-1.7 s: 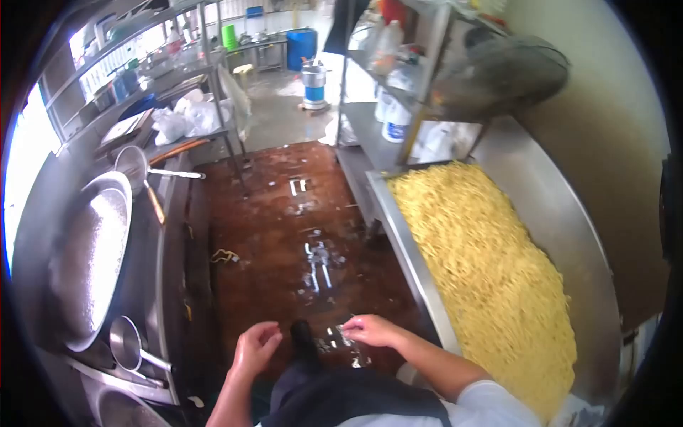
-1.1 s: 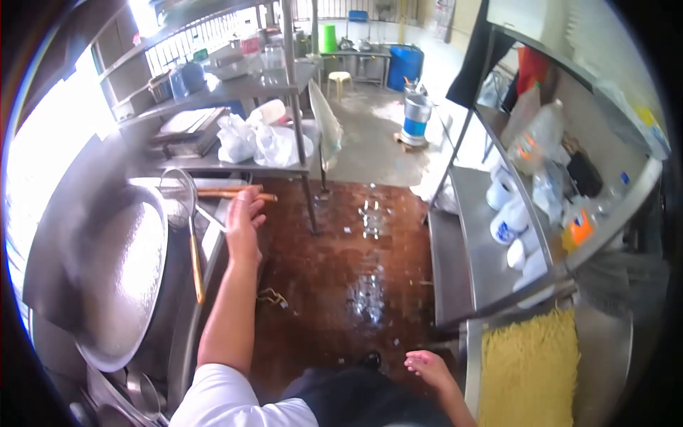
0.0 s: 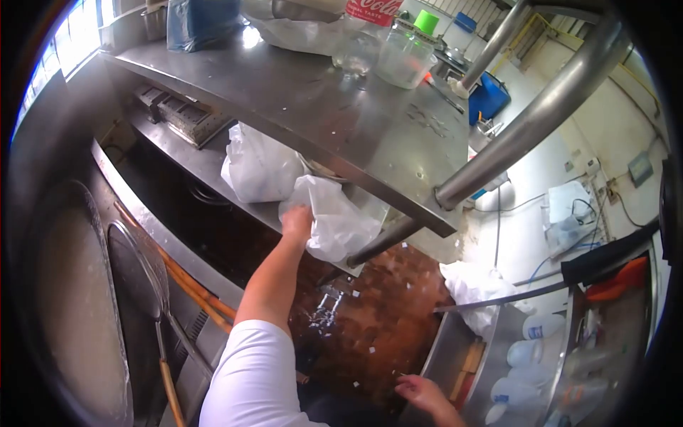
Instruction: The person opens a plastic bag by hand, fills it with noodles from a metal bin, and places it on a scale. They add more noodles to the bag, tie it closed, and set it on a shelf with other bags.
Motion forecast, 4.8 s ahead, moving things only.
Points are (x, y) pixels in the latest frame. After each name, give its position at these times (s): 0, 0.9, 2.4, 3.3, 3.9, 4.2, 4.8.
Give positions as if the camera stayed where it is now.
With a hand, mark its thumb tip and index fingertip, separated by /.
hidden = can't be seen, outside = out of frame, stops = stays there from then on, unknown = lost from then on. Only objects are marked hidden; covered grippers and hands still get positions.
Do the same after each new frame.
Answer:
white plastic bag: (312, 209) outside outside outside outside outside outside
left hand: (311, 214)/(310, 210) outside outside outside outside outside outside
right hand: (398, 387)/(401, 378) (414, 423)/(422, 402) outside unknown

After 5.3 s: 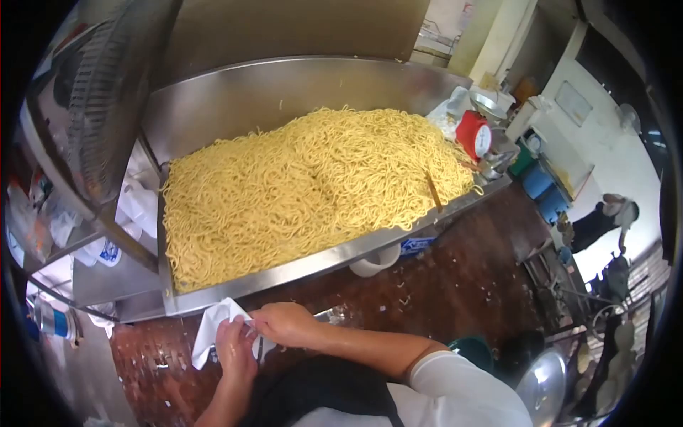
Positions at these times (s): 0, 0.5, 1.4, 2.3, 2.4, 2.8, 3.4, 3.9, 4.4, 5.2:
white plastic bag: (222, 326) (334, 318) (324, 301) (265, 323) (275, 355) (292, 318) (271, 261) (355, 207) (351, 149) (309, 219)
left hand: (239, 315)/(239, 316) (289, 261)/(336, 263) (256, 269)/(301, 273) (254, 304)/(269, 292) (227, 285)/(270, 272) (241, 284)/(266, 269) (206, 260)/(223, 250) (296, 227)/(289, 218) (307, 187)/(317, 187) (256, 234)/(270, 229)
right hand: (256, 322)/(262, 321) (290, 262)/(301, 229) (278, 290)/(281, 251) (255, 287)/(249, 250) (246, 310)/(233, 270) (254, 282)/(251, 259) (345, 210)/(343, 214) (386, 154)/(381, 145) (324, 77)/(324, 76) (241, 184)/(239, 166)

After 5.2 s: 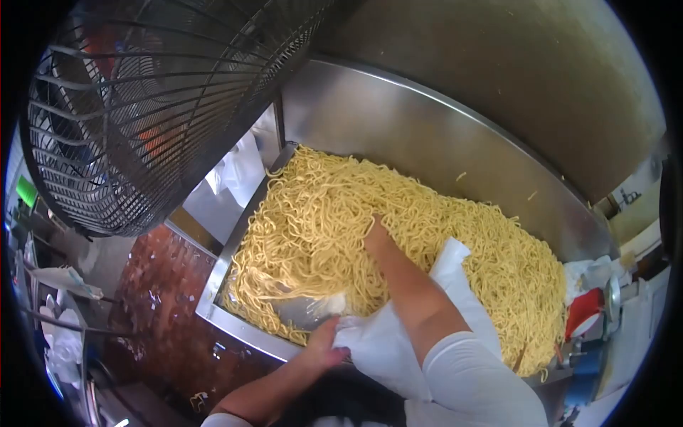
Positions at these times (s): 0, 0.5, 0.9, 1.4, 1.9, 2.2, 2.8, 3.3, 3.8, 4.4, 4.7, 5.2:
white plastic bag: (400, 342) (414, 348) (381, 353) (373, 355) (376, 362) (380, 366) (374, 380) (367, 372) (372, 365) (346, 341) (365, 374) (324, 361)
bunch of yellow noodles: (357, 240) (384, 228) (372, 280) (351, 227) (381, 285) (386, 303) (403, 322) (361, 303) (390, 320) (395, 310) (356, 328) (353, 319)
left hand: (339, 314)/(358, 318) (335, 301)/(354, 302) (318, 270)/(325, 273) (323, 313)/(325, 314) (318, 272)/(321, 276) (321, 310)/(320, 311) (404, 277)/(400, 267) (360, 278)/(359, 281) (433, 300)/(420, 262) (383, 303)/(382, 273) (350, 348)/(360, 308) (277, 337)/(283, 309)
right hand: (363, 236)/(372, 211) (393, 192)/(400, 175) (380, 344)/(372, 326) (355, 206)/(368, 187) (375, 350)/(364, 336) (407, 306)/(407, 276) (330, 396)/(300, 375) (365, 306)/(360, 287) (292, 374)/(275, 355) (400, 348)/(389, 333) (372, 328)/(365, 304) (474, 284)/(471, 272)

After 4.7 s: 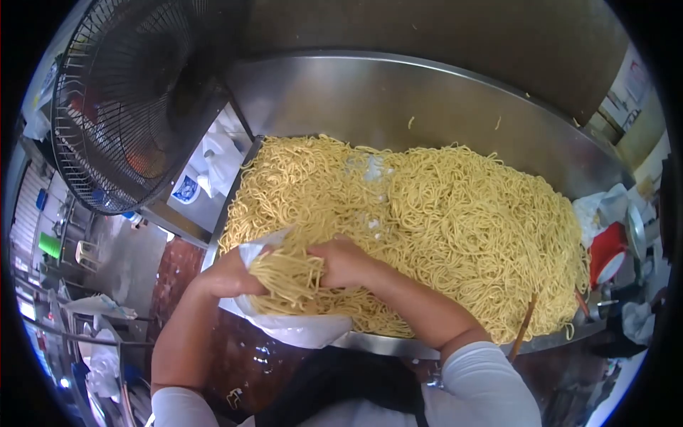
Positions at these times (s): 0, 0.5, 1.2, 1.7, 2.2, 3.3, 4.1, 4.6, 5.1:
bunch of yellow noodles: (290, 275) (302, 273) (285, 264) (257, 284) (299, 284) (302, 271) (300, 271) (313, 248) (300, 285)
left hand: (271, 288)/(282, 252) (241, 296)/(248, 273) (261, 280)/(254, 266) (259, 284)/(251, 275) (259, 279)/(255, 268) (263, 282)/(256, 266) (260, 288)/(259, 272) (261, 294)/(260, 272) (263, 283)/(257, 253)
right hand: (317, 279)/(309, 257) (436, 227)/(431, 214) (359, 155)/(359, 155) outside (553, 88)/(543, 80) (326, 232)/(317, 220) (356, 245)/(348, 230) (383, 99)/(378, 88) (362, 302)/(355, 290)

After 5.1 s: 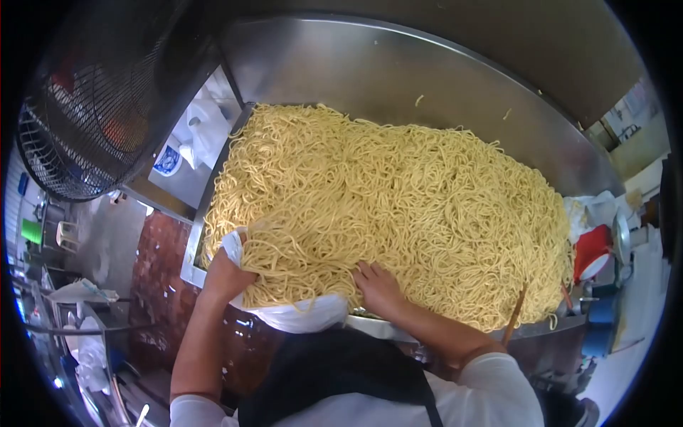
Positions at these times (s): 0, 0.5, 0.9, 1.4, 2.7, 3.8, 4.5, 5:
white plastic bag: (293, 310) (240, 312) (251, 294) (271, 278) (265, 309) (241, 327) (270, 284) (270, 313)
bunch of yellow noodles: (299, 269) (281, 241) (289, 244) (320, 239) (287, 261) (292, 237) (310, 254) (283, 249)
left hand: (259, 268)/(252, 234) (176, 250)/(229, 234) (258, 229)/(243, 173) (316, 246)/(306, 231) (266, 286)/(251, 258) (168, 218)/(217, 192) (302, 225)/(295, 198) (219, 282)/(222, 247)
right hand: (361, 285)/(355, 273) (222, 273)/(221, 266) (236, 303)/(224, 295) (358, 199)/(350, 182) (294, 168)/(292, 149) (225, 272)/(227, 262) (340, 238)/(325, 213) (406, 149)/(410, 137)

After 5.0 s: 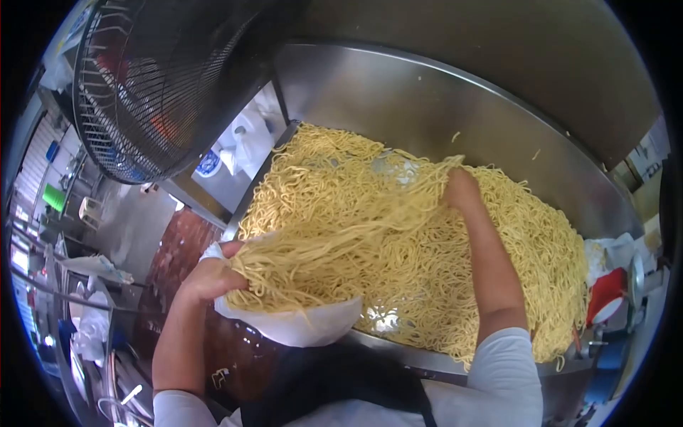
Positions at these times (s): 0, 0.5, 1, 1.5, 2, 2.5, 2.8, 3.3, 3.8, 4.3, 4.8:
white plastic bag: (293, 318) (294, 320) (290, 319) (291, 319) (296, 322) (281, 327) (267, 318) (292, 281) (301, 309) (293, 316) (290, 319)
bunch of yellow noodles: (315, 262) (303, 276) (300, 258) (301, 272) (295, 249) (300, 283) (299, 273) (336, 287) (300, 280) (299, 276) (286, 289)
left hand: (251, 282)/(258, 251) (259, 299)/(257, 275) (265, 297)/(263, 274) (271, 298)/(267, 274) (261, 294)/(260, 270) (256, 253)/(269, 237) (261, 252)/(262, 219) (349, 279)/(343, 254) (288, 291)/(301, 244) (250, 302)/(248, 284) (244, 288)/(243, 263)
right hand: (440, 182)/(444, 172) (329, 220)/(322, 213) (336, 156)/(332, 146) (300, 195)/(291, 182) (307, 145)/(307, 131) (303, 282)/(302, 263) (238, 304)/(231, 285) (264, 311)/(250, 309) (331, 273)/(323, 258) (451, 162)/(450, 152) (285, 248)/(306, 241)

